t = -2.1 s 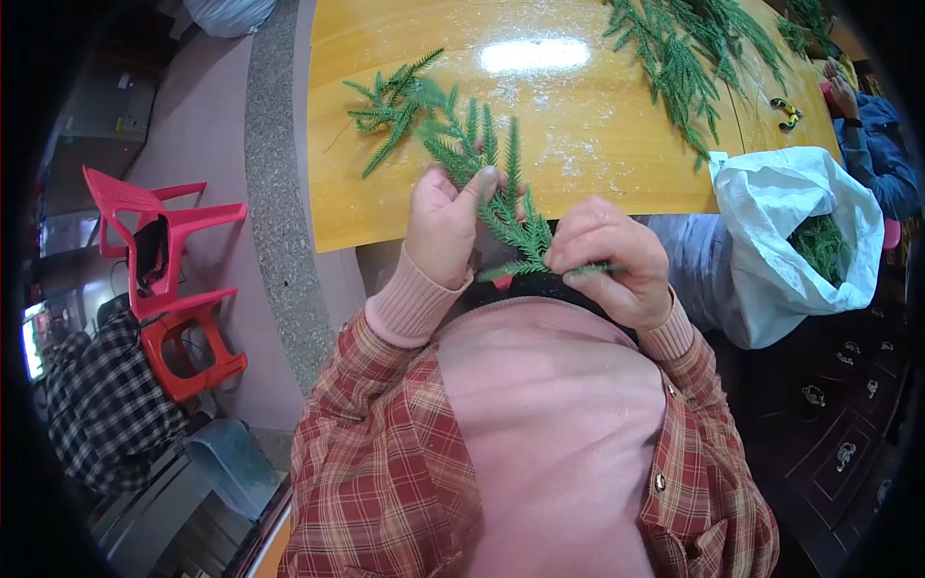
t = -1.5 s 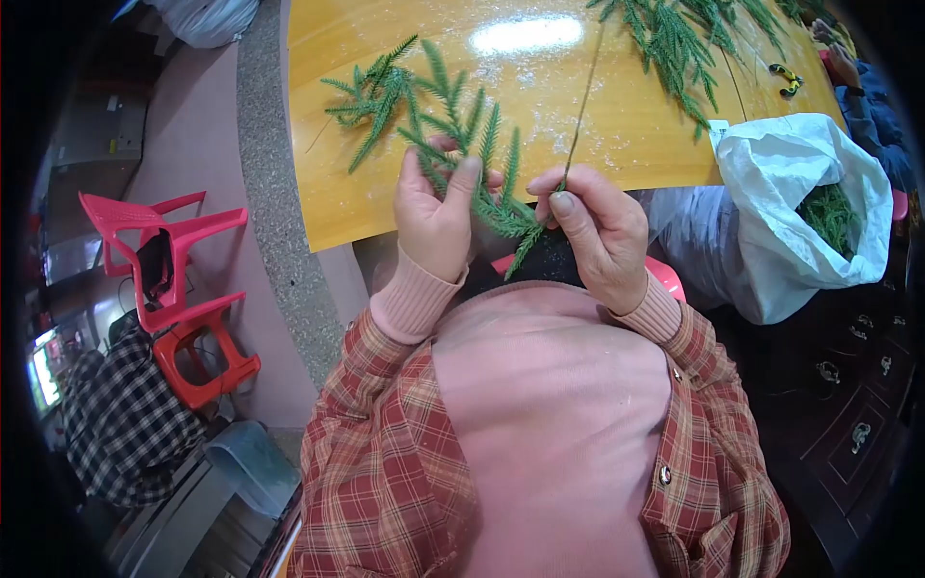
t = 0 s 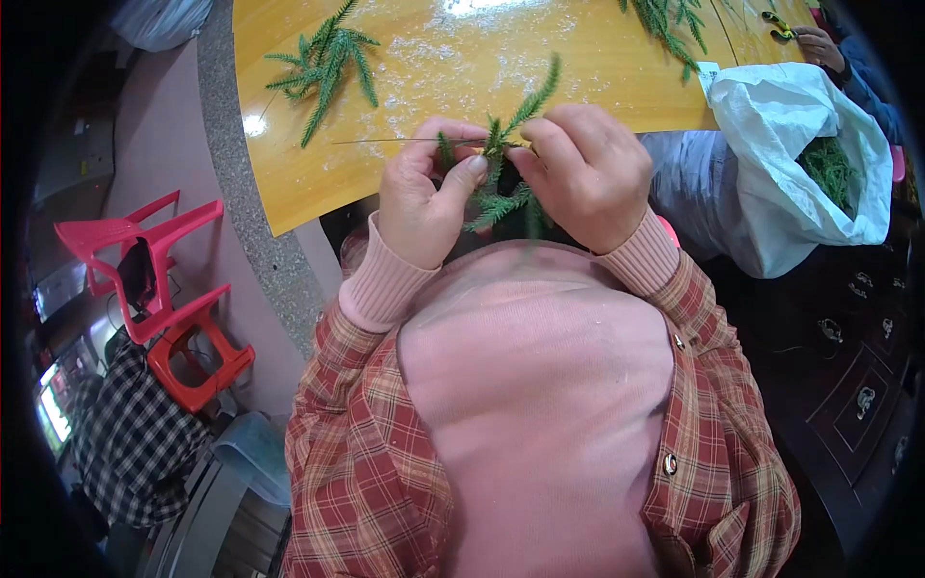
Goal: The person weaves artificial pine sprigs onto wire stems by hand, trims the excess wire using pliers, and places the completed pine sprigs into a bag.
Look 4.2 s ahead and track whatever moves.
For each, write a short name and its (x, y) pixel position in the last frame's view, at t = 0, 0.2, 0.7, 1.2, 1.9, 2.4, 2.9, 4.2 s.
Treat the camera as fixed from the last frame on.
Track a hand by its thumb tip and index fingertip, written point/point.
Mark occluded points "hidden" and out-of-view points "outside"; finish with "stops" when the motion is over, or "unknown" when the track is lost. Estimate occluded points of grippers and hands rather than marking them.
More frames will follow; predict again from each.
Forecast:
artificial pine sprig with wire stem: (500, 171) (503, 172) (485, 201) (502, 196) (523, 194) (494, 176) (493, 182) (499, 200)
left hand: (478, 159)/(479, 135) (481, 157)/(480, 135) (472, 165)/(476, 157) (486, 176)/(482, 164) (520, 200)/(495, 186) (457, 148)/(452, 174) (479, 152)/(465, 178) (503, 167)/(492, 153)
right hand: (536, 157)/(538, 136) (535, 161)/(527, 130) (510, 191)/(553, 174) (527, 175)/(521, 161) (521, 178)/(516, 169) (528, 147)/(548, 108) (518, 166)/(513, 124) (527, 193)/(521, 145)

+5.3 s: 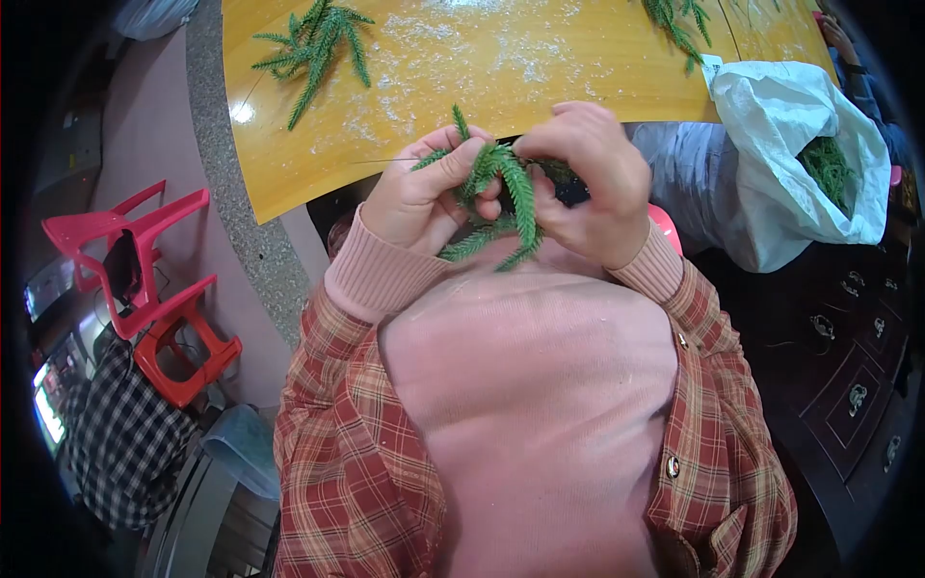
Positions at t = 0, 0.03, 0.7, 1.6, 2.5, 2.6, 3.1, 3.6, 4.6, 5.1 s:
artificial pine sprig with wire stem: (500, 181) (499, 177) (508, 193) (523, 230) (498, 154) (493, 150) (474, 171) (466, 184) outside outside
artificial pine sprig with wire stem: hidden hidden hidden hidden hidden hidden outside outside outside (517, 11)
left hand: (466, 132)/(484, 131) (465, 132)/(482, 130) (503, 156)/(498, 171) (512, 218)/(510, 202) (494, 160)/(486, 128) (476, 152)/(462, 96) (457, 129)/(470, 132) (469, 141)/(469, 164) (392, 131)/(375, 116) (423, 52)/(428, 30)
right hand: (533, 166)/(529, 145) (532, 165)/(528, 144) (539, 186)/(538, 157) (539, 207)/(527, 219) (533, 150)/(531, 117) (537, 147)/(537, 119) (530, 158)/(524, 133) (515, 166)/(516, 141) outside/(696, 2) (617, 127)/(624, 107)

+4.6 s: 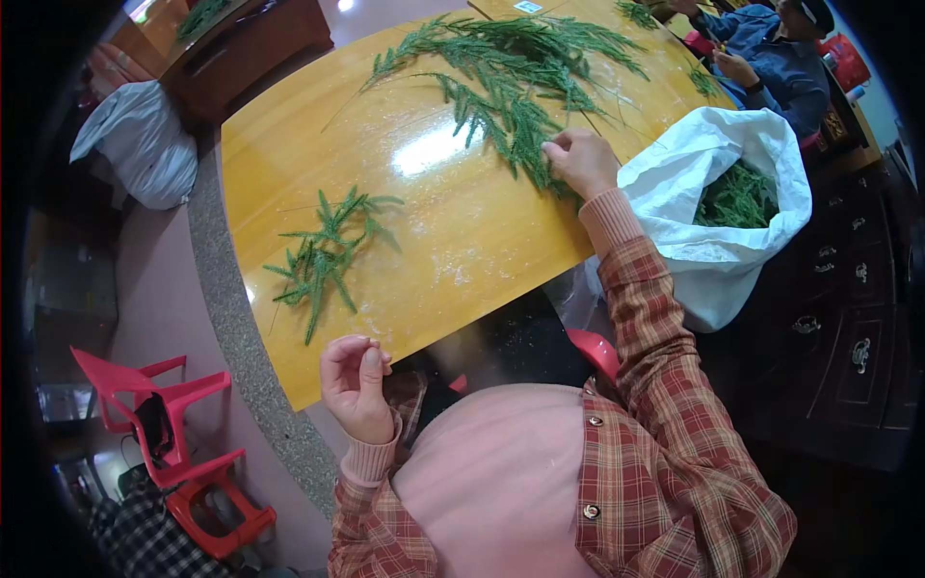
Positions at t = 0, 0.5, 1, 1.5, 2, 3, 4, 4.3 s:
artificial pine sprig with wire stem: (523, 127) (427, 248) (406, 341) (490, 232) (431, 340) (458, 335) (454, 343) (455, 344)
left hand: (374, 350)/(361, 341) (377, 304)/(377, 283) (408, 358)/(420, 327) (349, 333)/(326, 305) (393, 309)/(391, 295) (426, 337)/(430, 328) (448, 350)/(429, 319) (446, 352)/(431, 325)
right hand: (546, 145)/(561, 147) (497, 314)/(501, 297) (480, 254)/(464, 243) (570, 253)/(554, 235) (498, 399)/(485, 393) (462, 319)/(464, 313) (472, 341)/(454, 325) (474, 344)/(455, 327)

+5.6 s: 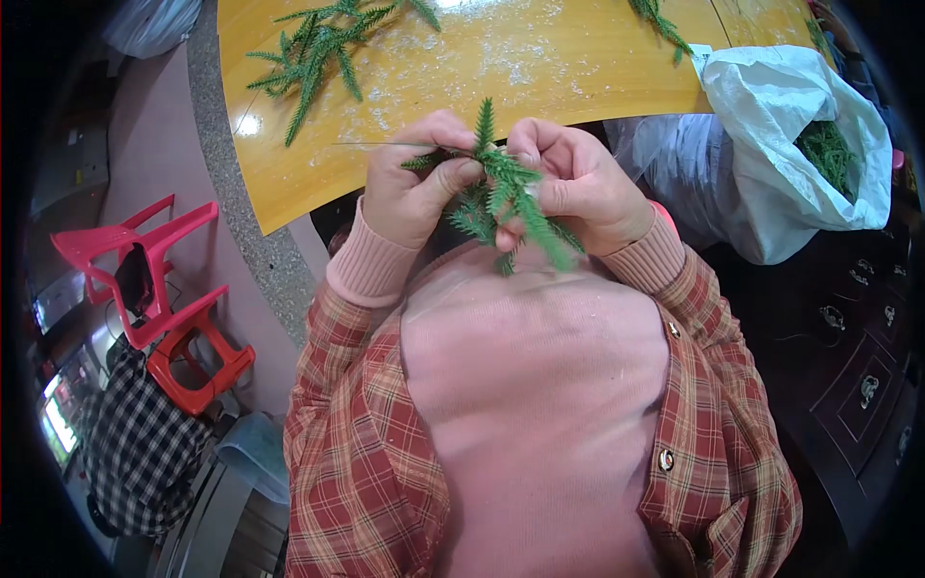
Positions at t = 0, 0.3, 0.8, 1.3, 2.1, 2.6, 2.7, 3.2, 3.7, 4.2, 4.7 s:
artificial pine sprig with wire stem: (500, 188) (509, 178) (520, 208) (513, 181) (489, 187) (486, 233) (480, 229) (503, 196) (498, 197) (521, 210) (505, 171)
left hand: (477, 160)/(472, 145) (479, 157)/(480, 148) (499, 182)/(492, 188) (498, 170)/(480, 162) (488, 157)/(471, 162) (492, 200)/(485, 190) (484, 187)/(482, 184) (497, 162)/(486, 172) (477, 144)/(494, 169) (517, 214)/(499, 182) (462, 143)/(458, 173)
right hand: (528, 201)/(522, 171) (535, 168)/(528, 140) (530, 205)/(529, 174) (518, 145)/(522, 144) (520, 160)/(510, 121) (527, 226)/(491, 231) (525, 218)/(486, 221) (533, 166)/(540, 149) (534, 179)/(523, 142) (531, 173)/(516, 191) (552, 126)/(568, 95)

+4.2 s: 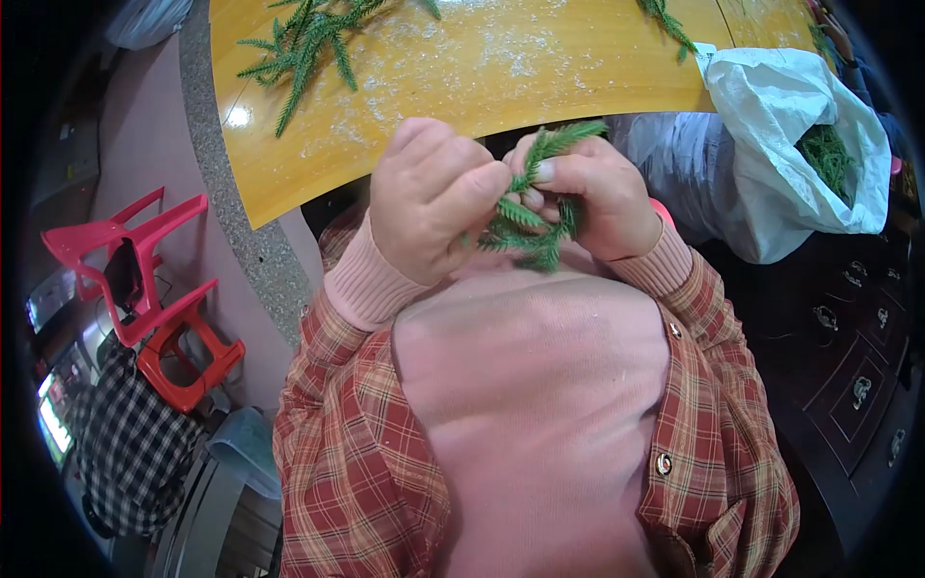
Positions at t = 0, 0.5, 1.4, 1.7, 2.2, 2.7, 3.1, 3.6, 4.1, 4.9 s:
artificial pine sprig with wire stem: (532, 210) (514, 167) (498, 179) (500, 187) (482, 199) (474, 154) (424, 18) (349, 14) stops
artificial pine sprig with wire stem: hidden hidden outside outside outside outside outside outside hidden (401, 105)
left hand: (521, 211)/(503, 177) (464, 136)/(458, 166) (483, 155)/(460, 162) (486, 164)/(469, 159) (461, 157)/(454, 150) (439, 128)/(439, 113) (275, 111)/(239, 88) (343, 117)/(319, 95) (409, 126)/(395, 106) (422, 128)/(445, 128)
right hand: (536, 169)/(520, 187) (560, 120)/(579, 89) (513, 155)/(497, 108) (513, 167)/(503, 136) (487, 175)/(490, 183) (497, 138)/(495, 133) (471, 4)/(467, 12) outside outside (589, 27)/(562, 2)

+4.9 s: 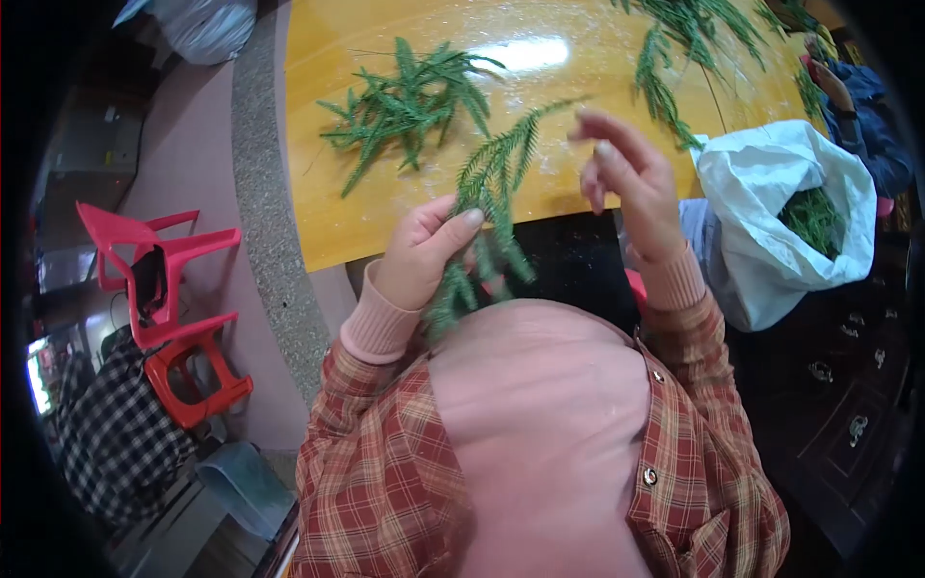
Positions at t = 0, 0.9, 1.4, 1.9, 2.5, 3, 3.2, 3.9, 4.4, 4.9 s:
artificial pine sprig with wire stem: (480, 202) (545, 160) (450, 203) (465, 209) (516, 213) (547, 237) (531, 235) (531, 241) stops
left hand: (476, 214)/(491, 215) (488, 206)/(506, 194) (483, 194)/(477, 172) (471, 185)/(467, 167) (486, 208)/(485, 195) (493, 243)/(519, 224) (509, 237)/(514, 212) (517, 248)/(519, 214) (510, 240)/(517, 222) (507, 237)/(514, 219)
right hand: (600, 143)/(582, 119) (666, 201)/(663, 185) (530, 303)/(527, 291) (521, 302)/(513, 290) (555, 206)/(549, 195) (550, 232)/(551, 217) (541, 240)/(541, 226) (545, 236)/(551, 229) (546, 243)/(549, 232) (537, 245)/(543, 232)

